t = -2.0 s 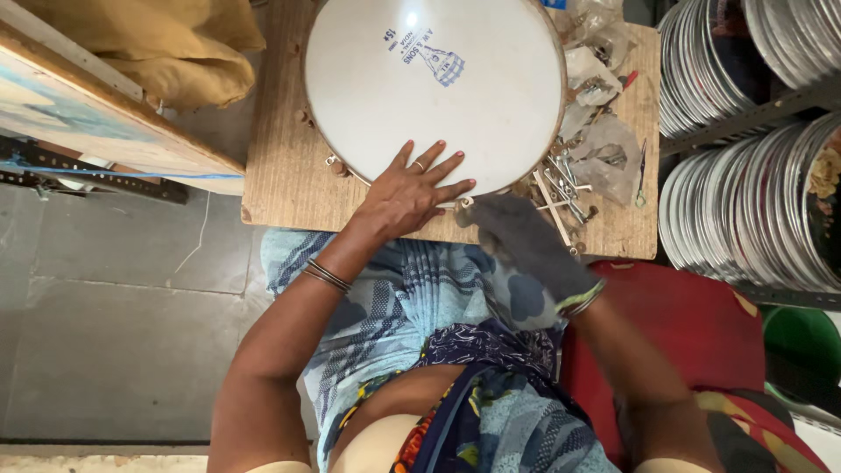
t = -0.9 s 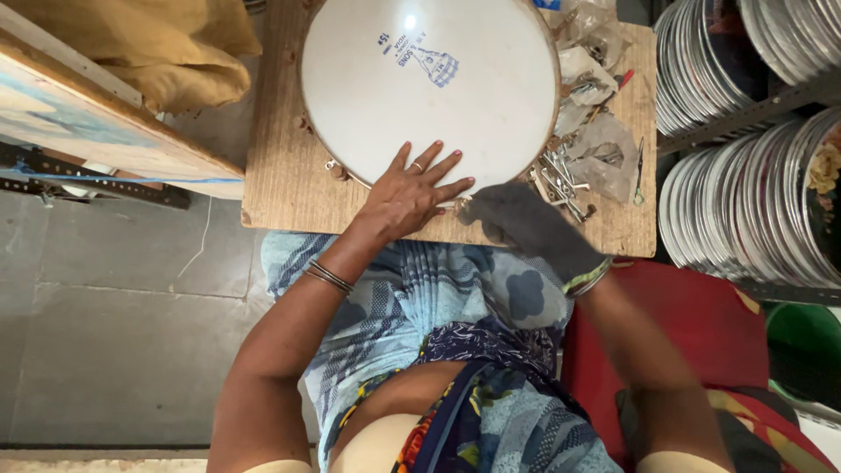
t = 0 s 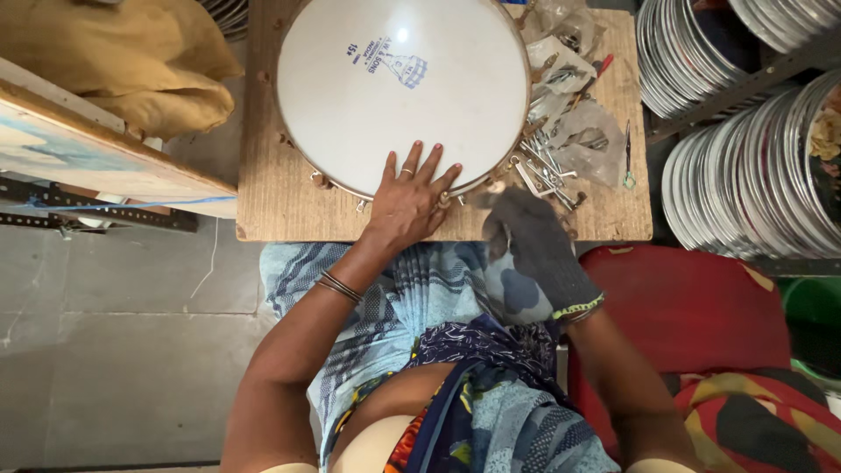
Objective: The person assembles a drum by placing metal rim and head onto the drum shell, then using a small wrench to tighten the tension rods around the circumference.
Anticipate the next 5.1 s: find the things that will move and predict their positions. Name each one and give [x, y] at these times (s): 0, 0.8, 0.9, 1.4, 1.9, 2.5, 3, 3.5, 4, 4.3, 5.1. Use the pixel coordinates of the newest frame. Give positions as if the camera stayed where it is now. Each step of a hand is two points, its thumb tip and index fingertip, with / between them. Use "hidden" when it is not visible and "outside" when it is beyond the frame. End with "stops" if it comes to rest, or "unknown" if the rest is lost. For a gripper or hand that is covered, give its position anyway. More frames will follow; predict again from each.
white-headed drum with metal rim: [402, 83] [404, 83] [403, 84] [402, 82] [403, 79] [416, 85] [420, 82] [415, 85] [408, 90] [411, 87] [415, 85]
small metal wrench: [503, 194] [467, 202] [464, 199] [462, 197] [488, 209] [524, 195] [525, 192] [519, 197] [531, 184] [526, 178] [528, 207]
left hand: [449, 202]/[459, 164] [448, 212]/[463, 169] [447, 209]/[464, 169] [446, 209]/[464, 167] [459, 220]/[446, 182] [462, 199]/[449, 193] [461, 199]/[452, 197] [439, 198]/[456, 176] [446, 230]/[440, 155] [446, 225]/[441, 156] [443, 217]/[443, 152]
right hand: [497, 203]/[480, 210] [479, 214]/[467, 227] [469, 212]/[457, 222] [460, 198]/[465, 217] [482, 212]/[477, 227] [525, 202]/[510, 216] [521, 203]/[505, 215] [516, 214]/[514, 228] [538, 187]/[530, 187] [537, 180]/[529, 191] [517, 226]/[504, 204]

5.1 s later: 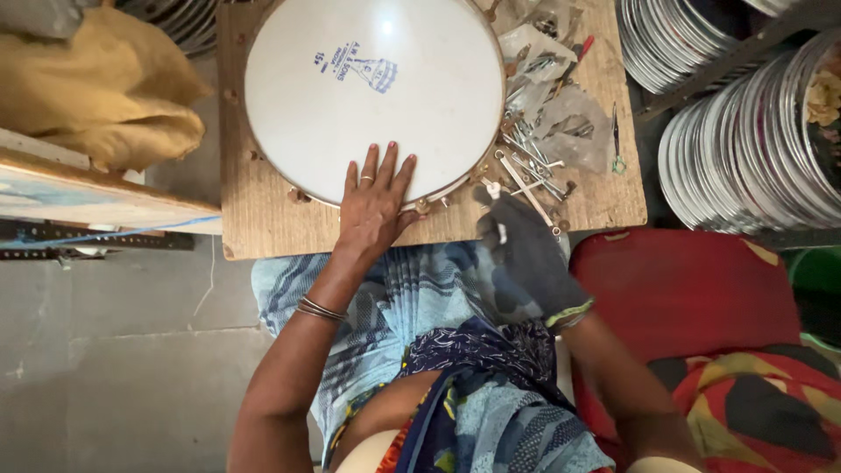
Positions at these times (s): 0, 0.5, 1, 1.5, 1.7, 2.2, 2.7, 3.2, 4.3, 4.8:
small metal wrench: [498, 206] [499, 176] [487, 184] [502, 213] [511, 186] [498, 175] [481, 188] [492, 206] [469, 197] [502, 189]
right hand: [488, 227]/[474, 206] [508, 174]/[497, 191] [476, 198]/[465, 199] [483, 232]/[483, 226] [520, 190]/[506, 193] [504, 170]/[510, 192] [466, 193]/[467, 200] [493, 234]/[486, 233] [472, 167]/[452, 173] [505, 195]/[489, 205]

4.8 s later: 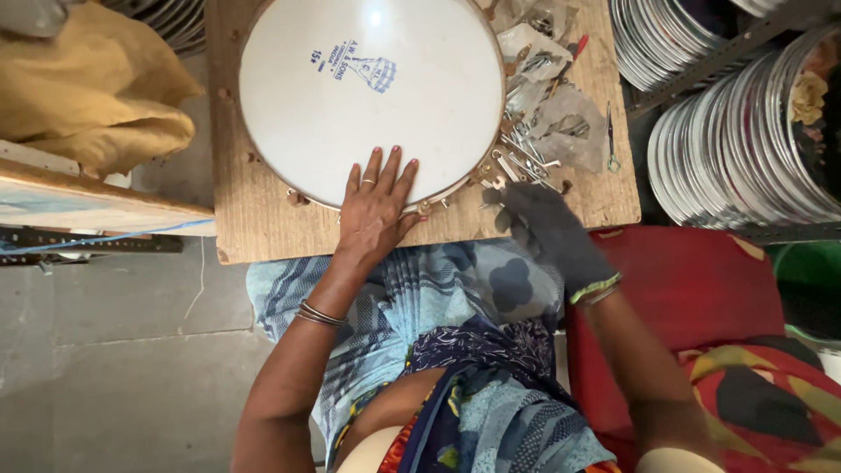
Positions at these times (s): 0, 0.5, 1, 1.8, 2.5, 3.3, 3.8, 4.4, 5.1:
small metal wrench: [505, 189] [498, 173] [476, 190] [510, 182] [474, 198] [508, 186] [504, 181] [471, 194] [542, 165]
left hand: [422, 221]/[414, 160] [422, 223]/[415, 161] [421, 219]/[413, 161] [422, 226]/[418, 166] [420, 224]/[415, 165] [419, 223]/[415, 168] [421, 225]/[420, 165] [430, 217]/[425, 166] [393, 231]/[411, 188]
right hand: [508, 196]/[491, 205] [500, 171]/[495, 191] [479, 173]/[463, 179] [519, 182]/[515, 199] [465, 191]/[454, 183] [522, 194]/[503, 199] [515, 188]/[503, 198] [456, 210]/[446, 212] [553, 167]/[541, 171]

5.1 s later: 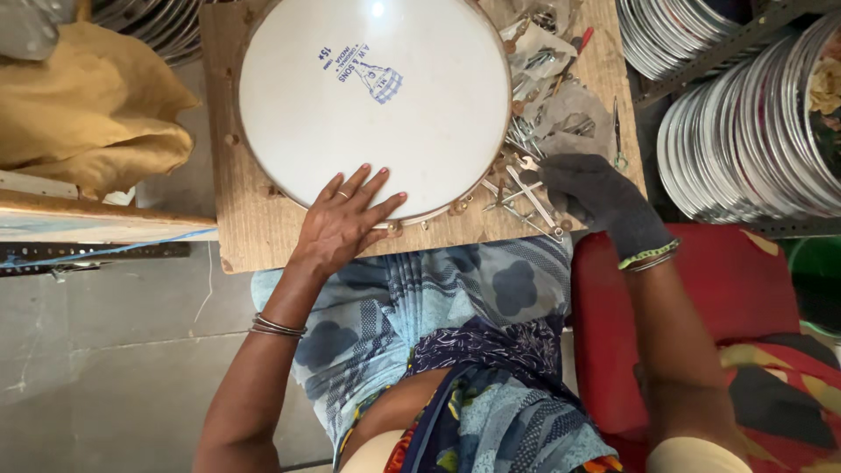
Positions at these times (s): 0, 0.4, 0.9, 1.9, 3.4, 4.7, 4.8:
small metal wrench: [537, 168] [540, 167] [534, 159] [522, 152] [538, 157] [516, 162] [527, 169]
left hand: [388, 237]/[405, 194] [389, 238]/[408, 195] [389, 238]/[409, 195] [402, 228]/[408, 185] [384, 233]/[402, 191] [410, 220]/[415, 178] [407, 223]/[412, 181]
right hand: [548, 171]/[537, 174] [550, 167]/[543, 180] [541, 162]/[548, 178] [520, 151]/[508, 156] [559, 167]/[541, 153] [515, 175]/[503, 175] [533, 182]/[520, 180]

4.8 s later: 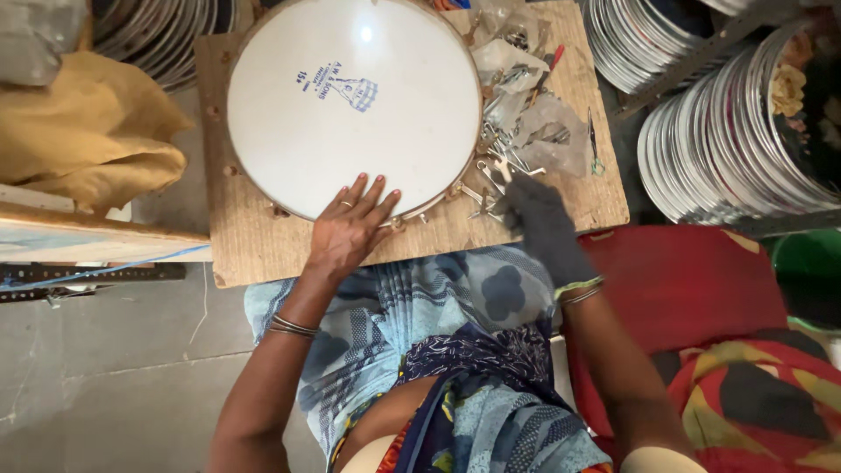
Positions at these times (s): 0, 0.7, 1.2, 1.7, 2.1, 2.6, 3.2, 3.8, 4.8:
small metal wrench: [506, 175] [507, 165] [504, 157] [500, 168] [477, 169] [513, 171] [515, 217] stops
left hand: [393, 232]/[396, 191] [371, 241]/[383, 201] [372, 241]/[385, 199] [374, 238]/[384, 200] [382, 235]/[385, 196] [382, 235]/[388, 197] [379, 237]/[385, 196] [325, 242]/[280, 196] [490, 157]/[475, 133]
right hand: [512, 186]/[500, 185] [519, 163]/[510, 164] [535, 156]/[512, 153] [503, 167]/[503, 173] [475, 166]/[470, 165] [515, 176]/[502, 178] [511, 217]/[505, 217] stops

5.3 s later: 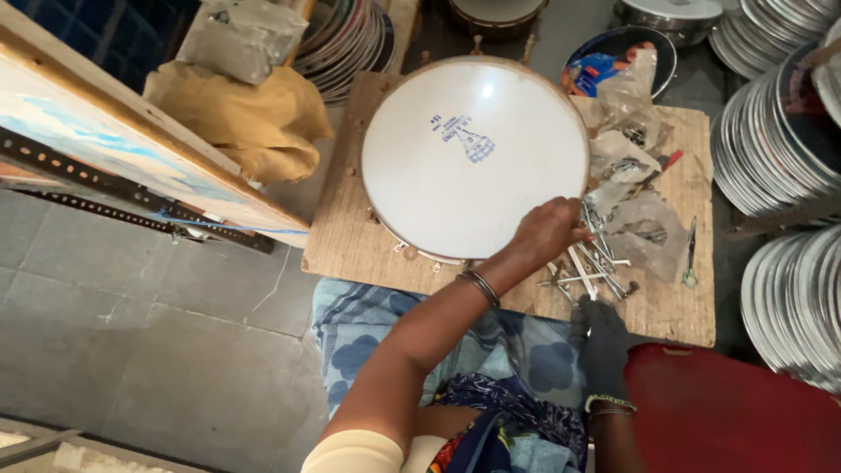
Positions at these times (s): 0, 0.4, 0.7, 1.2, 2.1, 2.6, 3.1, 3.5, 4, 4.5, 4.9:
small metal wrench: [593, 300] [592, 301] [590, 300] [591, 304] [589, 304] [586, 299] [592, 302] [584, 304] [587, 301] [586, 303] [595, 251]
left hand: [592, 239]/[571, 222] [592, 221]/[579, 224] [582, 233]/[578, 221] [590, 232]/[576, 220] [573, 238]/[579, 220] [566, 240]/[575, 225] [585, 233]/[587, 227] [590, 234]/[583, 229] [589, 223]/[580, 242] [564, 234]/[576, 212] [525, 273]/[527, 223]
right hand: [589, 303]/[582, 305] [588, 303]/[581, 304] [586, 303]/[580, 300] [587, 305]/[578, 305] [583, 307]/[575, 305] [583, 306]/[575, 305] [575, 314]/[574, 301] [602, 335]/[602, 323] [581, 291]/[575, 292] [583, 307]/[576, 321] [608, 251]/[605, 249]

